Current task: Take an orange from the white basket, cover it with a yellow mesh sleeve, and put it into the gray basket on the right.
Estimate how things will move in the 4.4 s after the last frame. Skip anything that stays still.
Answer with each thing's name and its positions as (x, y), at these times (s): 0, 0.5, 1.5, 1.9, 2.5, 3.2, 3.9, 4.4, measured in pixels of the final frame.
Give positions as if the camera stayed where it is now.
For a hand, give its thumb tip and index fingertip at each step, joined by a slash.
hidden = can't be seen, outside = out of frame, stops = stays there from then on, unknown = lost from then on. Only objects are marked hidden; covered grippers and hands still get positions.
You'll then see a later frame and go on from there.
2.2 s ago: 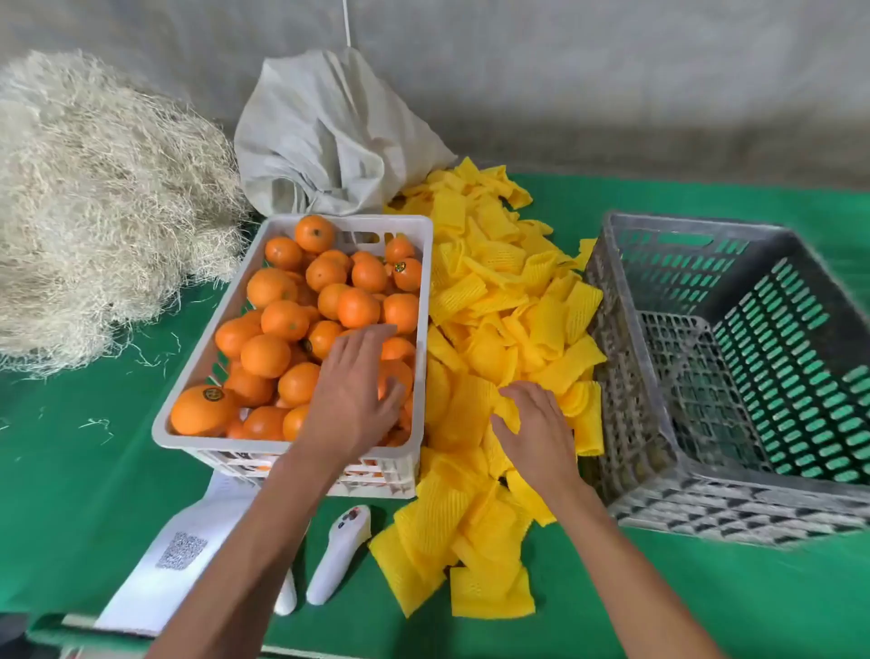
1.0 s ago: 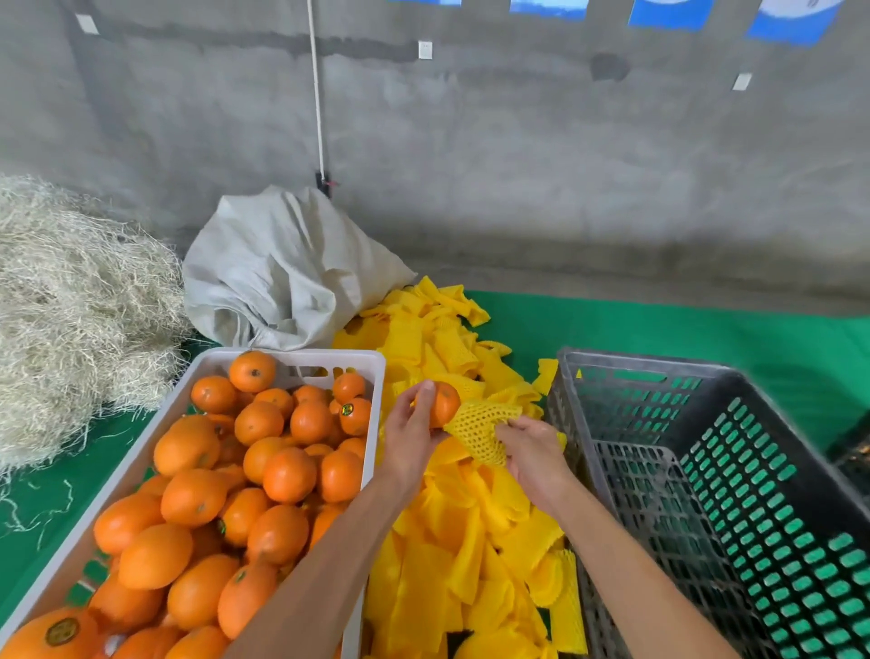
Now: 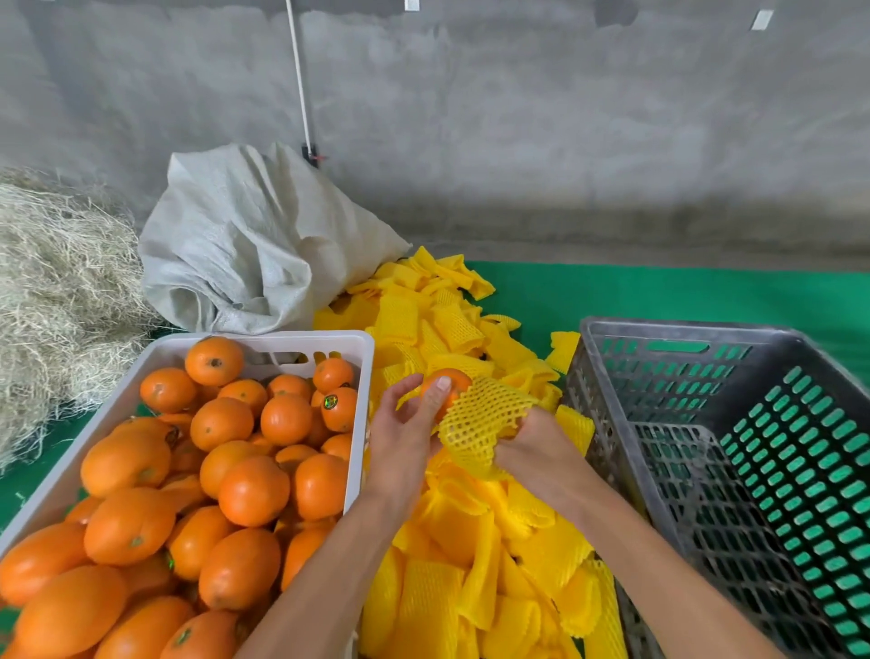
orange: (446, 391) (481, 420) (453, 374) (545, 366) (718, 492) stops
yellow mesh sleeve: (483, 420) (496, 422) (454, 361) (578, 354) (767, 492) stops
orange: (254, 490) (254, 490) (254, 490) (254, 490) (254, 490) (254, 490) (434, 424) (479, 454)
yellow mesh sleeve: hidden hidden hidden hidden (472, 418) (472, 396) (477, 389) (491, 403)
left hand: (443, 382)/(433, 373) (468, 400)/(475, 392) (430, 374)/(461, 375) (510, 448)/(490, 371) (346, 396)/(351, 384) (354, 376)/(344, 417) (369, 389)/(411, 379) (419, 379)/(439, 391)
right hand: (466, 440)/(458, 417) (474, 448)/(464, 435) (487, 391)/(474, 400) (504, 385)/(541, 321) (488, 441)/(503, 391) (503, 395)/(502, 379) (482, 387)/(500, 374) (518, 374)/(522, 378)

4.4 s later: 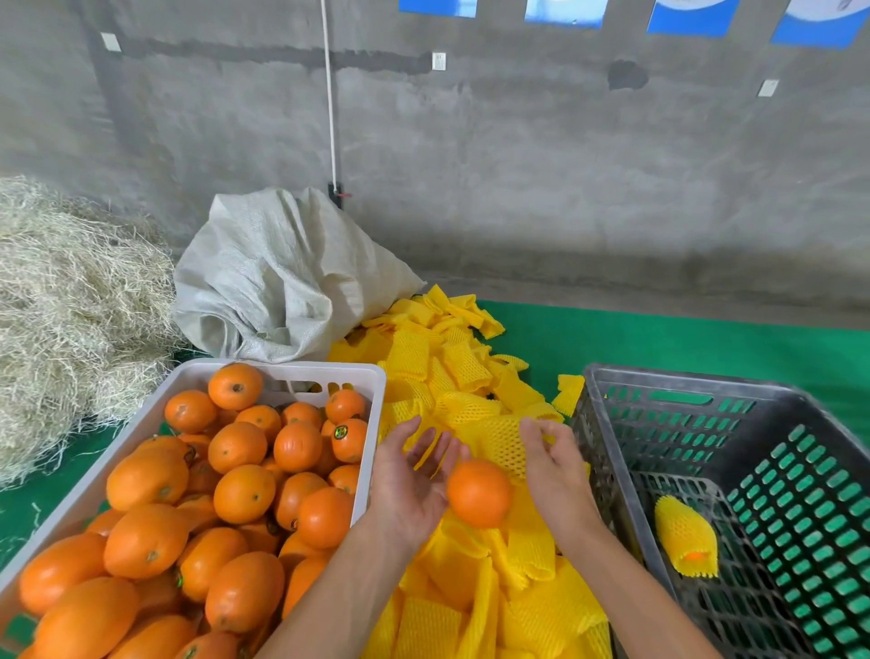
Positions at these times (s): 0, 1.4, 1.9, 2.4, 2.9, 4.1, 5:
orange: (480, 493) hidden (507, 519) (429, 429) (414, 411) (448, 439) hidden
yellow mesh sleeve: (495, 443) (477, 457) (505, 420) (486, 419) (483, 428) (494, 460) (494, 471)
left hand: (427, 415)/(445, 428) outside/(488, 599) (519, 561)/(513, 491) (421, 424)/(431, 409) (391, 392)/(433, 410) (459, 422)/(437, 442) (477, 445)/(483, 469)
right hand: (521, 416)/(525, 421) (489, 441)/(512, 421) (543, 419)/(534, 404) (510, 436)/(492, 420) (504, 450)/(489, 456) (478, 465)/(471, 448) (484, 487)/(490, 495)

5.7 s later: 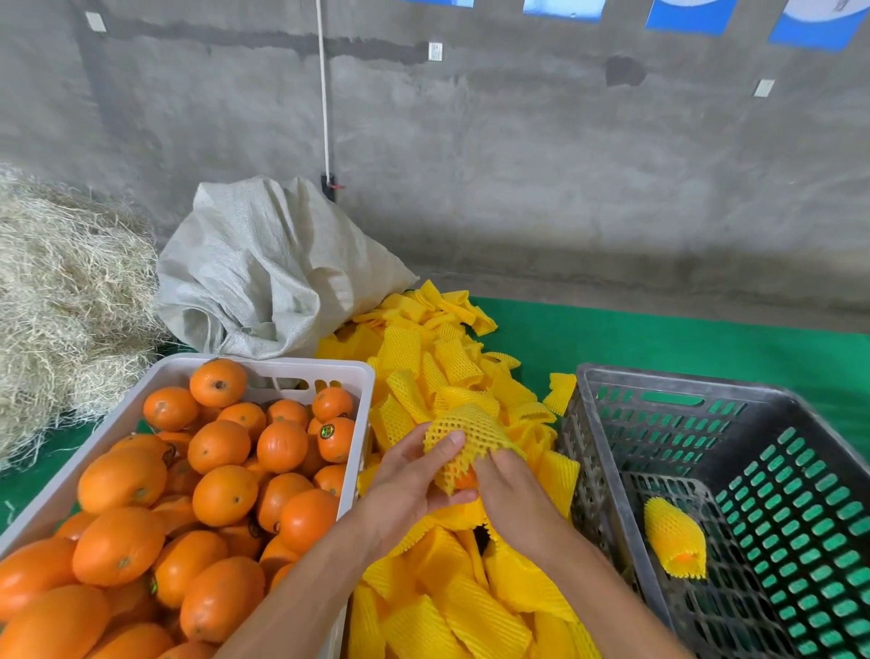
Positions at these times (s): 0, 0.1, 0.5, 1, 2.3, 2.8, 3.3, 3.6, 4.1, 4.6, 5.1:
orange: (462, 455) (433, 436) (463, 439) (624, 402) (711, 518) stops
yellow mesh sleeve: (465, 442) (432, 428) (464, 436) (623, 399) (713, 519) stops
orange: (310, 520) (310, 520) (310, 520) (310, 520) hidden (337, 415) (432, 456) (435, 481) (425, 471) (452, 481) (454, 485)
yellow mesh sleeve: hidden hidden hidden hidden hidden hidden (463, 411) (466, 417) (466, 416) (463, 432) (482, 430)
left hand: (459, 434)/(465, 423) (433, 418)/(436, 412) (476, 452)/(458, 413) (470, 466)/(464, 438) (339, 491)/(330, 507) (357, 407)/(351, 382) (448, 439)/(442, 424) (440, 436)/(444, 429) (440, 444)/(447, 450) (478, 467)/(476, 465) (486, 467)/(486, 461)
right hand: (470, 455)/(459, 468) (447, 469)/(441, 444) (448, 473)/(472, 398) (619, 437)/(656, 384) (472, 501)/(465, 467) (465, 443)/(462, 432) (459, 444)/(454, 434) (459, 445)/(456, 435) (476, 463)/(453, 440) (491, 445)/(489, 435) (498, 448)/(494, 464)

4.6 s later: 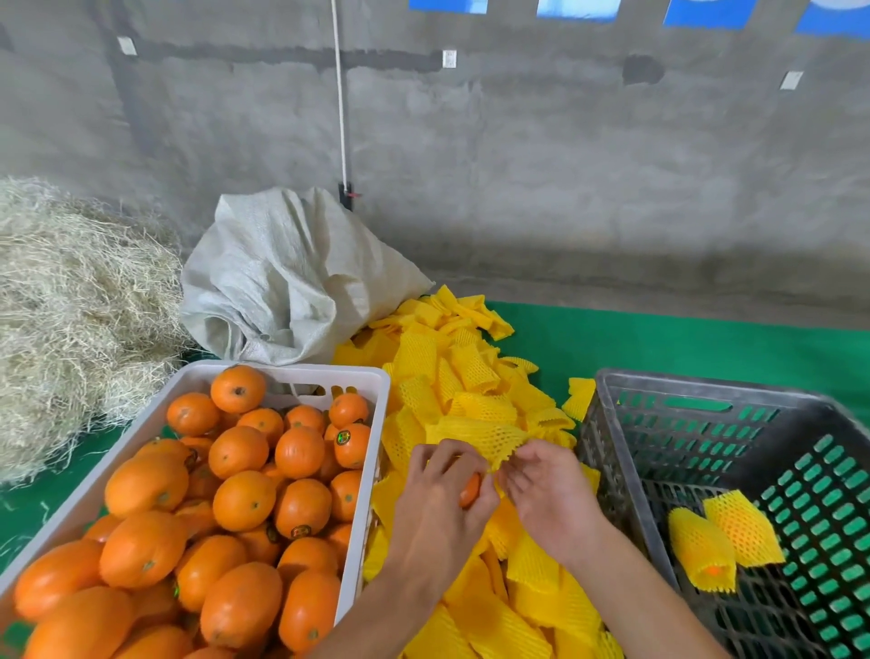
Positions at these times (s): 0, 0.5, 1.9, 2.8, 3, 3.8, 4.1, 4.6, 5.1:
orange: (466, 488) (470, 492) (433, 433) (466, 465) (474, 473) (427, 451) (471, 469) (620, 401) hidden
yellow mesh sleeve: (477, 438) (498, 437) (500, 461) (490, 480) (483, 467) (438, 441) (471, 467) (622, 399) hidden
left hand: (493, 474)/(491, 471) (500, 474)/(501, 467) (434, 422)/(424, 412) (490, 460)/(485, 461) (473, 444)/(479, 445) (400, 421)/(421, 415) (443, 441)/(451, 426) (555, 537)/(525, 441) (546, 579)/(544, 478)
right hand: (506, 451)/(504, 441) (513, 454)/(509, 470) (483, 455)/(481, 424) (469, 503)/(450, 475) (466, 501)/(441, 459) (498, 435)/(491, 427) (460, 500)/(459, 421) (582, 422)/(634, 375) (631, 549)/(650, 528)

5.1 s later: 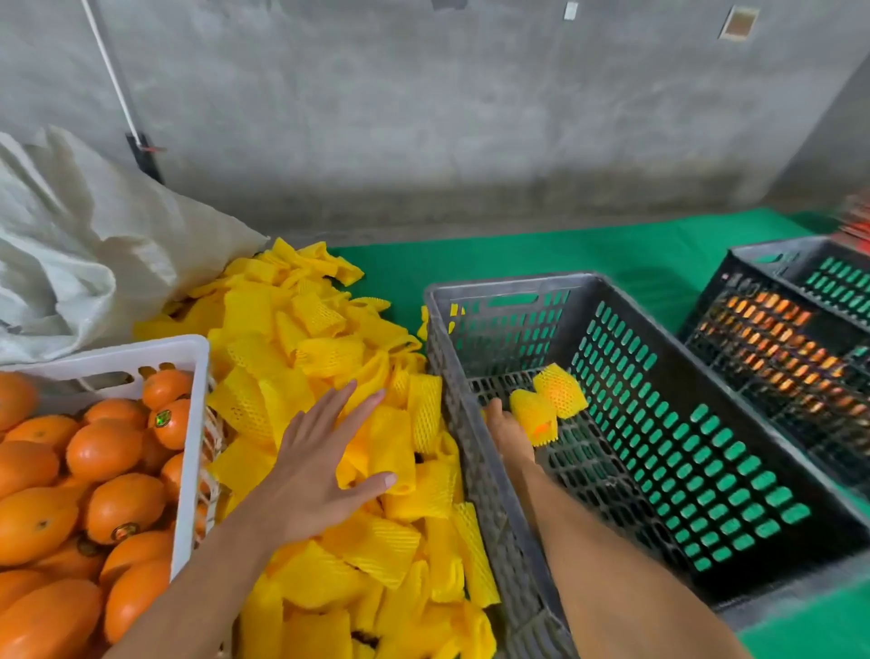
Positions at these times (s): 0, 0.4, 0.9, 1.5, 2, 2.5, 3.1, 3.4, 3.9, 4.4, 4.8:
orange: (103, 450) (103, 450) (103, 450) (92, 430) (207, 366) (271, 387) (273, 410) (269, 405) (285, 408) (265, 406) (296, 389)
yellow mesh sleeve: hidden hidden hidden hidden (329, 363) (336, 367) (323, 395) (353, 381) (328, 389) (292, 394) (308, 352)
left hand: (393, 477)/(381, 392) (381, 464)/(362, 387) (308, 413)/(285, 370) (129, 446)/(123, 409) (236, 361)/(185, 334) (246, 367)/(273, 372) (256, 370)/(268, 378) (254, 362)/(272, 365) (271, 365)/(298, 371) (241, 366)/(283, 406) (314, 393)/(285, 389)
right hand: (481, 433)/(495, 412) (481, 331)/(504, 327) (368, 447)/(372, 385) (367, 417)/(371, 391) (354, 377)/(356, 357) (375, 337)/(367, 335) (330, 378)/(319, 378) (358, 401)/(357, 367) (308, 409)/(301, 384) (288, 414)/(298, 401) (332, 376)/(328, 367)

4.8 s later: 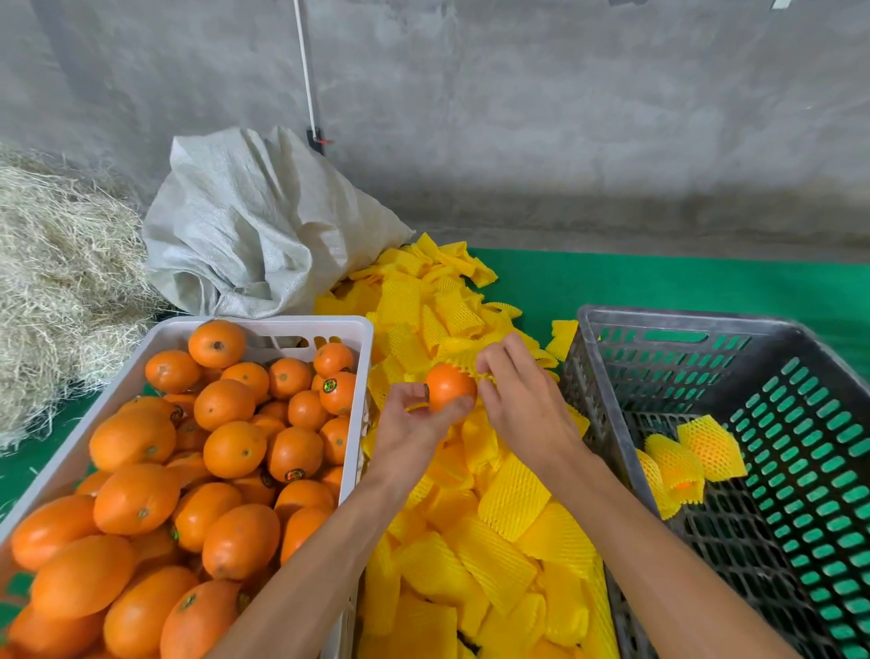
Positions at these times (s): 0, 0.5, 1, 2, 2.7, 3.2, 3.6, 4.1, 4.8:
orange: (450, 389) (453, 399) (440, 398) (437, 383) (423, 378) (428, 377) (483, 371) (642, 405) hidden
yellow mesh sleeve: (465, 356) (461, 356) (451, 385) (438, 377) (423, 368) (429, 379) (476, 369) (635, 399) (621, 407)
left hand: (471, 398)/(434, 385) (478, 403)/(450, 365) (430, 369)/(450, 400) (441, 377)/(437, 369) (427, 369)/(414, 359) (452, 377)/(409, 366) (465, 380)/(450, 346) (485, 426)/(477, 382) (442, 419)/(437, 390)
right hand: (484, 383)/(482, 374) (483, 378)/(463, 361) (470, 391)/(467, 387) (455, 384)/(457, 353) (446, 388)/(457, 355) (461, 385)/(453, 358) (455, 401)/(486, 326) (629, 407)/(663, 389) (570, 327)/(575, 314)

